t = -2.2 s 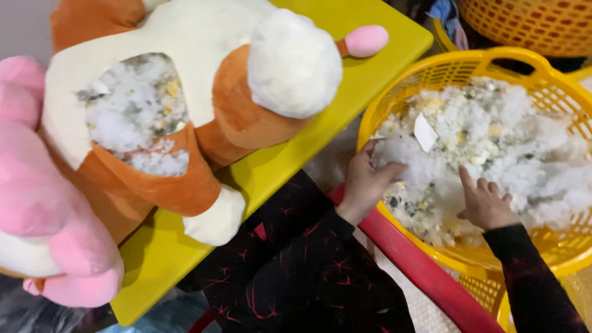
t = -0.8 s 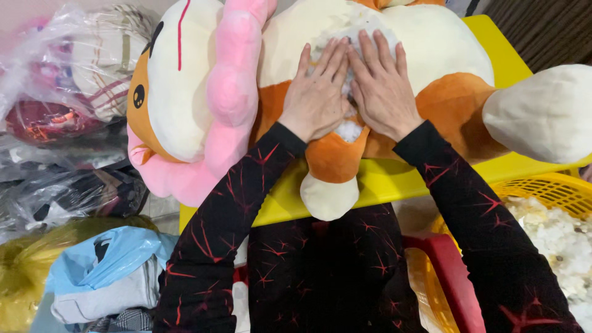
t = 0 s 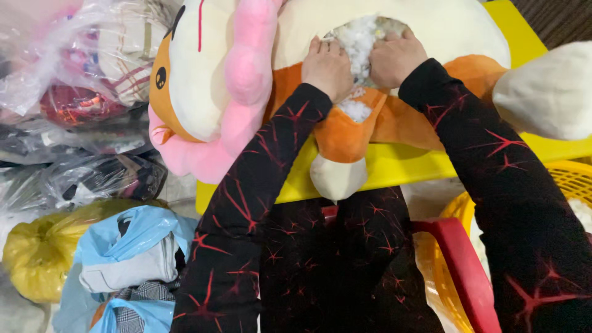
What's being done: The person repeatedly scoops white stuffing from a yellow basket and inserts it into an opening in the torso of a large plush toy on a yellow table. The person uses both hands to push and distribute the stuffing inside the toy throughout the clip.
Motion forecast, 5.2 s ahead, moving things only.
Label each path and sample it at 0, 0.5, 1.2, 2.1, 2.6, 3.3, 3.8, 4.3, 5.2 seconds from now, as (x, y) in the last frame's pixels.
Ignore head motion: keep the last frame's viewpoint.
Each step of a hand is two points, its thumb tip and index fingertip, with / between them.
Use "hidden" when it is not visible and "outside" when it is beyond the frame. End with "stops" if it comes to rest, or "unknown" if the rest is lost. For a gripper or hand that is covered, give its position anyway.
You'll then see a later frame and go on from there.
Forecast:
large orange and cream plush lion with pink mane: (352, 60) (358, 71) (357, 77) (357, 77) (357, 77) (357, 77) (357, 77) (342, 67) (345, 74)
clump of white stuffing with dark bits: hidden hidden hidden hidden (555, 279) (486, 216) (363, 89) hidden hidden
left hand: (349, 73)/(342, 55) (359, 69)/(366, 35) (375, 98)/(383, 71) (512, 266)/(523, 255) (567, 302)/(579, 245) (480, 195)/(500, 192) (354, 84)/(361, 45) (336, 76)/(334, 75) (336, 93)/(331, 89)
right hand: (378, 68)/(383, 66) (400, 94)/(400, 79) (434, 143)/(432, 120) (464, 269)/(464, 260) (541, 295)/(565, 265) (503, 241)/(505, 202) (377, 80)/(369, 70) (369, 82)/(374, 82) (344, 119)/(369, 103)

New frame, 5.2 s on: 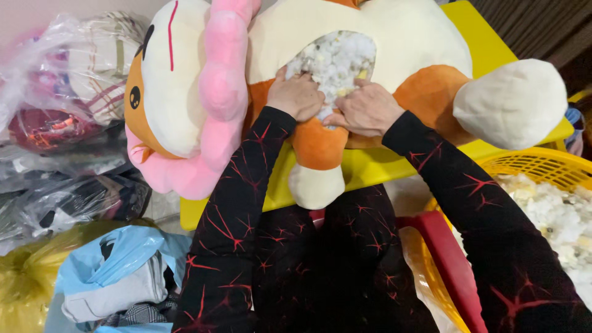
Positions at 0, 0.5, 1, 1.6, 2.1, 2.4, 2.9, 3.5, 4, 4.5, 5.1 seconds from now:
clump of white stuffing: hidden hidden hidden hidden (584, 292) (568, 269) (515, 186) (338, 49) (325, 64) hidden hidden
left hand: (317, 102)/(313, 98) (330, 108)/(346, 83) (384, 128)/(381, 97) (522, 255)/(540, 245) (567, 287)/(582, 271) (567, 262)/(577, 249) (487, 202)/(507, 168) (325, 76)/(334, 56) (321, 88)/(325, 63) (318, 85)/(323, 62) (338, 92)/(341, 62)
right hand: (327, 126)/(350, 109) (354, 120)/(355, 86) (544, 222)/(546, 204) (534, 296)/(549, 263) (572, 308)/outside (553, 282)/outside (499, 250)/(537, 207) (349, 68)/(341, 42) (336, 89)/(339, 73) (339, 63)/(333, 46) (375, 85)/(376, 47)

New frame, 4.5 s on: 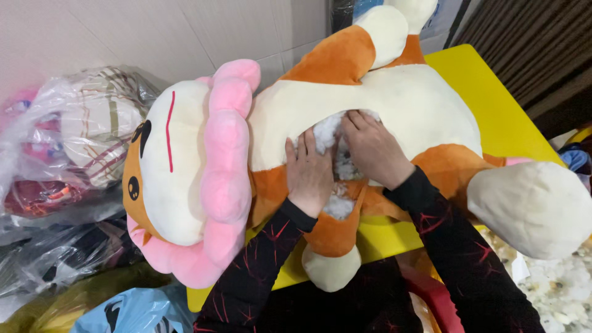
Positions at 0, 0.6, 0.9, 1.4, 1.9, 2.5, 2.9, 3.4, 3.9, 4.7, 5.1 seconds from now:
large orange and cream plush lion with pink mane: (333, 157) (343, 162) (339, 160) (339, 166) (335, 156) (332, 142) (327, 149) (327, 153) (335, 150) (336, 143) (338, 154)
left hand: (329, 161)/(335, 135) (354, 178)/(356, 143) (369, 161)/(367, 137) (362, 173)/(363, 153) (326, 145)/(308, 76) (302, 94)/(279, 68) (318, 110)/(294, 59) (302, 96)/(298, 67) (303, 95)/(279, 74) (310, 91)/(300, 76) (308, 113)/(299, 85)
right hand: (354, 140)/(347, 122) (397, 174)/(399, 136) (405, 173)/(407, 134) (408, 175)/(398, 145) (346, 140)/(367, 67) (347, 89)/(368, 38) (329, 125)/(346, 56) (352, 130)/(349, 90) (315, 149)/(312, 135) (329, 109)/(329, 106) (351, 163)/(344, 143)

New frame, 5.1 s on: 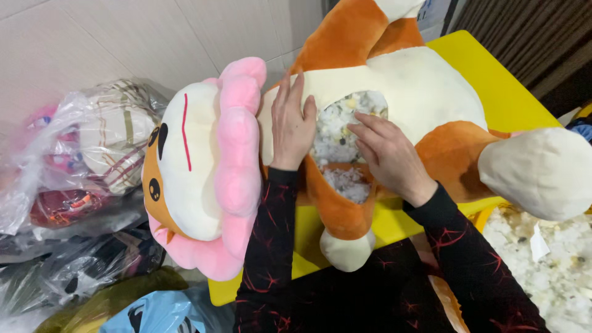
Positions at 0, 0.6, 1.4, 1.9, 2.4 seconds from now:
left hand: (311, 101)/(301, 75) (315, 189)/(310, 166) (319, 158)/(311, 138) (322, 44)/(301, 32) (336, 66)/(320, 65)
right hand: (356, 143)/(348, 125) (369, 197)/(357, 183) (386, 201)/(377, 173) (381, 19)/(367, 18) (358, 33)/(359, 19)

